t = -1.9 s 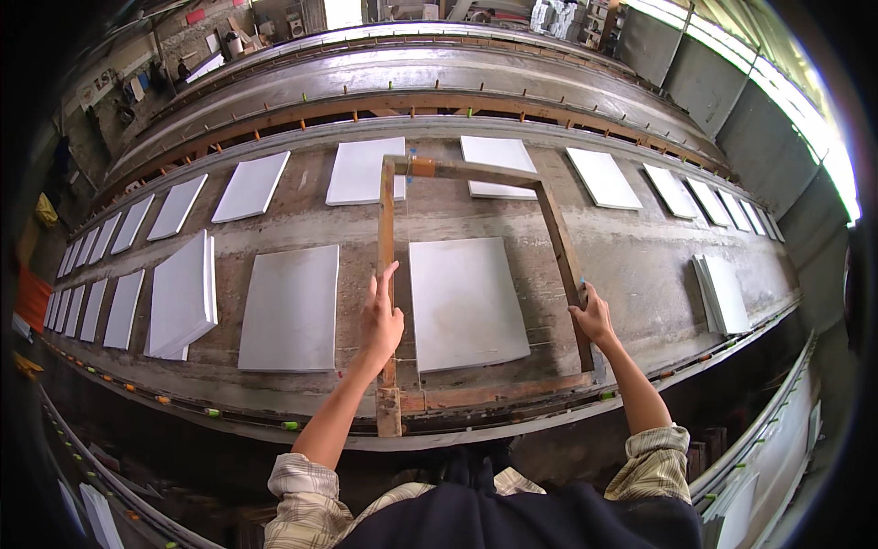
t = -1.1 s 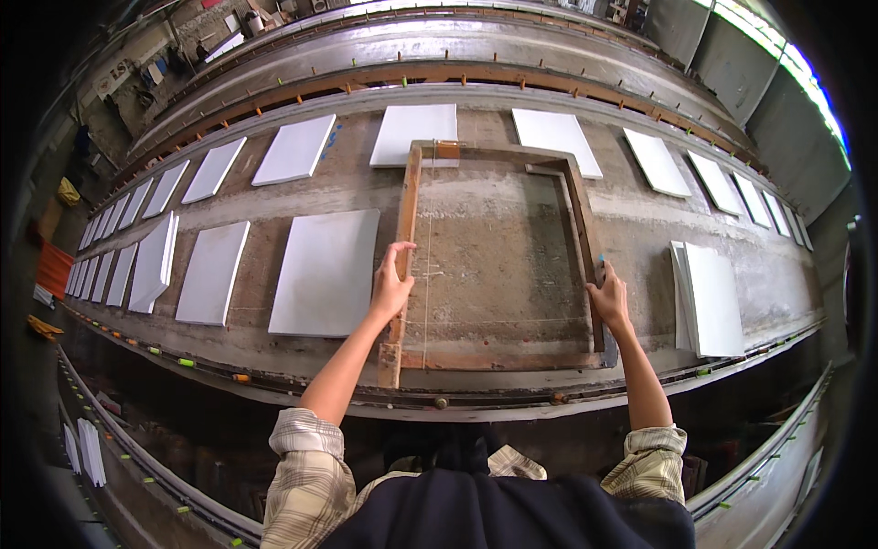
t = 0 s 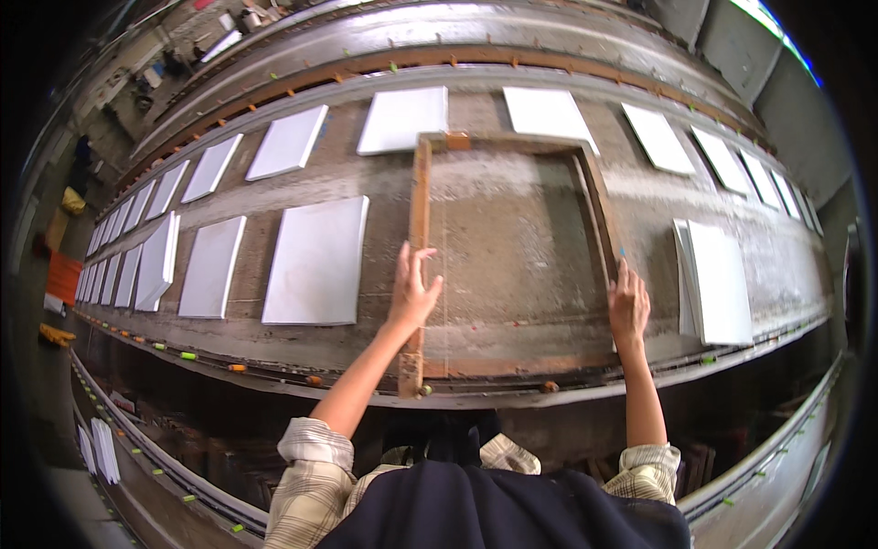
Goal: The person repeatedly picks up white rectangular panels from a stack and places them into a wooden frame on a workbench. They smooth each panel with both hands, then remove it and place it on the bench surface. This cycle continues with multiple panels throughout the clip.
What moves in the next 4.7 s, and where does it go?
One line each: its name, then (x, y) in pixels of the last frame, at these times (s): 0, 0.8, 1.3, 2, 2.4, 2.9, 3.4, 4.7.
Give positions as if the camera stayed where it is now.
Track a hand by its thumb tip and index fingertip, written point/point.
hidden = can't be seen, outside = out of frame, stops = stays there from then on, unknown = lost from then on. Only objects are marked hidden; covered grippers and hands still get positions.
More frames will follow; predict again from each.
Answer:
white rectangular panel: (155, 261) (155, 261) (154, 263) (139, 250) (170, 222) (358, 201) (526, 248) (506, 257)
left hand: (440, 281)/(433, 253) (166, 313)/(160, 306) (157, 297)/(146, 298) (143, 296)/(141, 291) (167, 242)/(156, 228) (325, 227)/(293, 184) (451, 267)/(448, 259) (444, 271)/(441, 271)
right hand: (619, 287)/(630, 263) (198, 280)/(188, 279) (185, 264)/(189, 250) (163, 250)/(169, 233) (201, 223)/(209, 199) (439, 213)/(467, 178) (582, 265)/(593, 243) (557, 267)/(570, 250)

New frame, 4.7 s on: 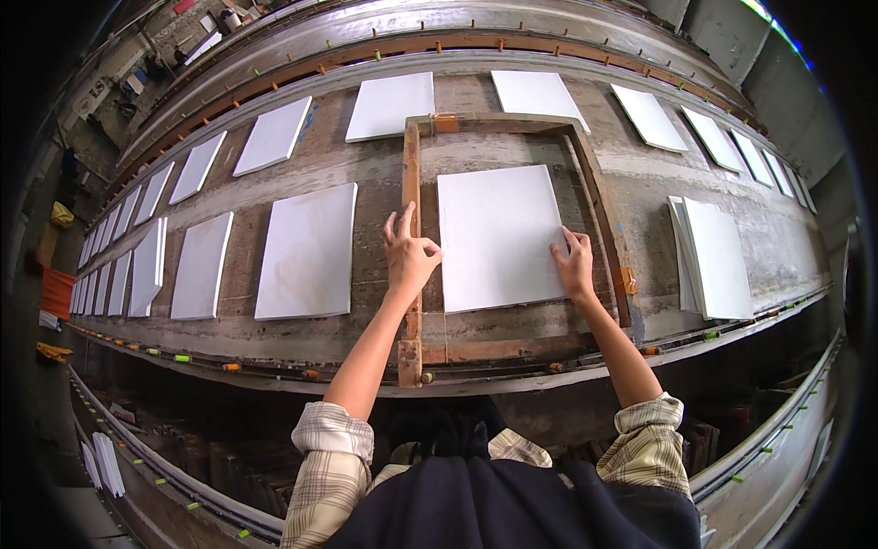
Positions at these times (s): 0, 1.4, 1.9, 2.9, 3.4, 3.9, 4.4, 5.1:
left hand: (438, 255)/(434, 255) (487, 176)/(469, 153) (476, 215)/(454, 185) (521, 293)/(495, 235) (533, 230)/(518, 173) (527, 226)/(494, 183) (503, 276)/(459, 236) (504, 226)/(462, 184)
right hand: (553, 246)/(565, 228) (497, 177)/(495, 156) (541, 204)/(553, 181) (517, 263)/(532, 227) (530, 194)/(534, 168) (539, 207)/(554, 186) (533, 273)/(557, 235) (524, 203)/(540, 179)

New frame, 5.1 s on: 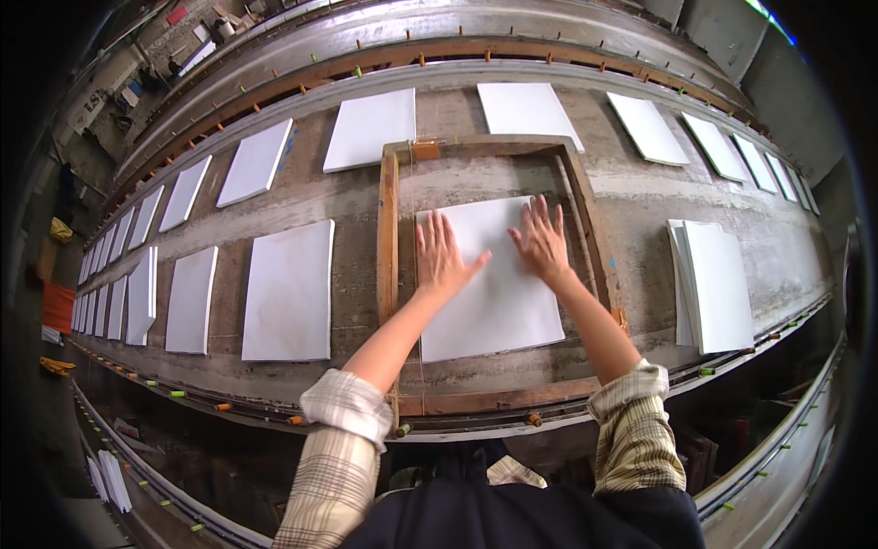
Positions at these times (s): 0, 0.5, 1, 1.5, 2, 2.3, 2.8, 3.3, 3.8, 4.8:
small stack of white panels: (143, 294) (143, 294) (143, 294) (143, 294) (139, 301) (126, 280) (257, 272) (292, 281) (304, 274) (297, 277)
left hand: (487, 261)/(442, 217) (492, 303)/(459, 257) (177, 348)/(170, 332) (141, 349)/(142, 348) (143, 342)/(149, 344) (122, 328)/(133, 308) (236, 309)/(238, 275) (270, 314)/(261, 286) (288, 306)/(255, 282) (680, 309)/(642, 290)
right hand: (509, 234)/(526, 206) (514, 281)/(525, 248) (355, 328)/(338, 285) (162, 309)/(174, 290) (147, 296)/(156, 292) (150, 279)/(158, 262) (300, 319)/(324, 290) (338, 319)/(353, 270) (352, 344)/(356, 305) (729, 305)/(739, 297)

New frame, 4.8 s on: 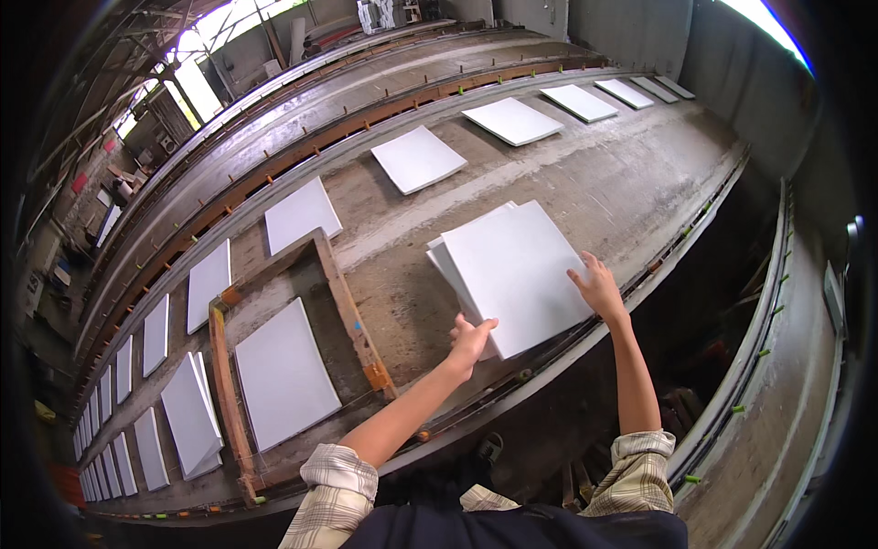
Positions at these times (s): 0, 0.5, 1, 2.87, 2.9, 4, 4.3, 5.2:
wooden frame: (291, 360) (291, 360) (291, 360) (297, 366) (298, 368) (371, 292) (422, 279) (443, 286)
thick stack of white panels: (510, 277) (518, 269) (390, 254) (186, 415) stops
left hand: (494, 318)/(458, 316) (506, 293)/(473, 293) (334, 312)/(306, 285) (247, 408)/(226, 390) (246, 407)/(227, 390) (300, 341)/(287, 329) (349, 335)/(336, 326) (364, 336)/(358, 328)
right hand: (570, 275)/(587, 256) (569, 272)/(585, 257) (481, 258)/(483, 227) (382, 338)/(361, 301) (382, 337)/(360, 301) (482, 257)/(464, 216) (514, 249)/(498, 213) (523, 251)/(504, 231)

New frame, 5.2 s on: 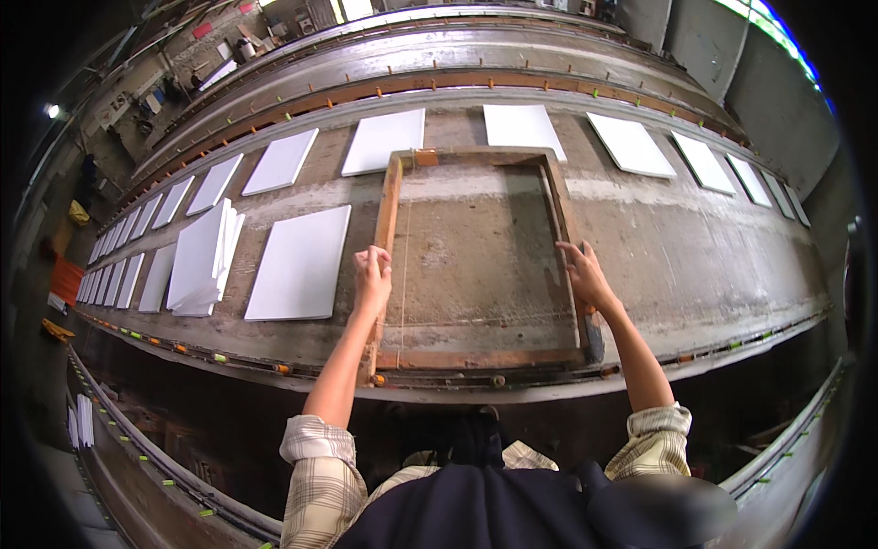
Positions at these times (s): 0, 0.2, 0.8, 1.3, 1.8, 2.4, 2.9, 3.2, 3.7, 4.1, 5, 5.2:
white rectangular panel: (196, 254) (196, 254) (196, 254) (195, 258) (188, 253) (322, 168) (504, 224) (480, 250) (471, 262) stops
left hand: (388, 268)/(384, 258) (389, 271)/(389, 260) (326, 263)/(313, 237) (195, 294)/(178, 288) (180, 290)/(170, 283) (278, 236)/(279, 210) (407, 254)/(412, 243) (408, 262)/(410, 253) (418, 275)/(410, 272) (412, 276)/(408, 278) (413, 278)/(410, 279) (438, 297)/(413, 274)
right hand: (573, 270)/(564, 241) (578, 282)/(562, 252) (425, 242)/(414, 196) (234, 260)/(235, 237) (230, 259)/(245, 234) (399, 183)/(449, 150) (570, 227)/(583, 208) (544, 239)/(556, 218) (525, 246)/(535, 227) (519, 243)/(530, 226) (518, 253)/(531, 234) (492, 274)/(508, 245)

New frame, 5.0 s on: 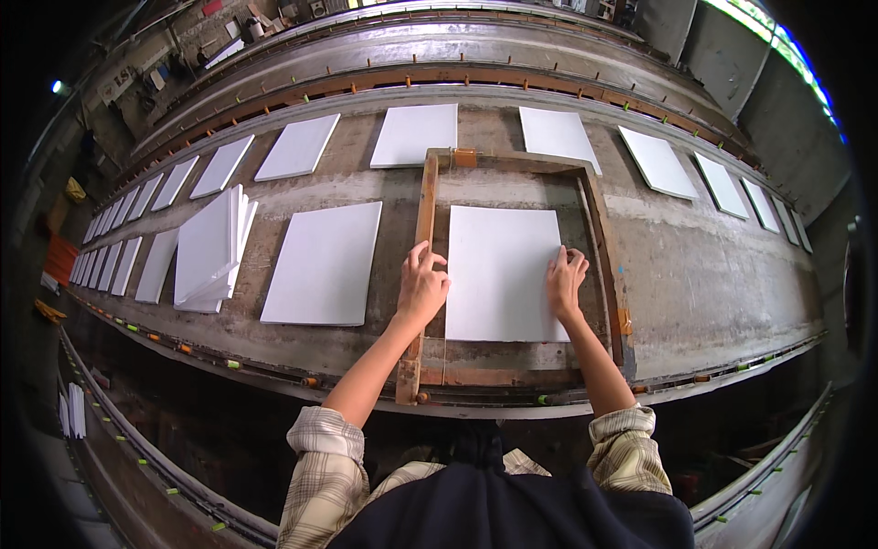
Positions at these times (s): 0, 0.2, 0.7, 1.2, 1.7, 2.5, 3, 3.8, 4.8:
wooden frame: (514, 269) (514, 269) (514, 269) (514, 269) (514, 269) (514, 269) (514, 269) (535, 246) (671, 278)
left hand: (447, 283)/(444, 284) (473, 305)/(446, 279) (499, 296)/(483, 253) (505, 235)/(484, 206) (509, 320)/(483, 271) (504, 259)/(468, 224) (500, 295)/(475, 253) (435, 258)/(438, 222) (600, 284)/(610, 258)
right hand: (552, 264)/(565, 246) (527, 284)/(544, 256) (514, 292)/(513, 259) (519, 225)/(529, 203) (522, 305)/(541, 271) (533, 252)/(551, 228) (533, 303)/(549, 268) (635, 289)/(647, 264) (716, 300)/(723, 290)

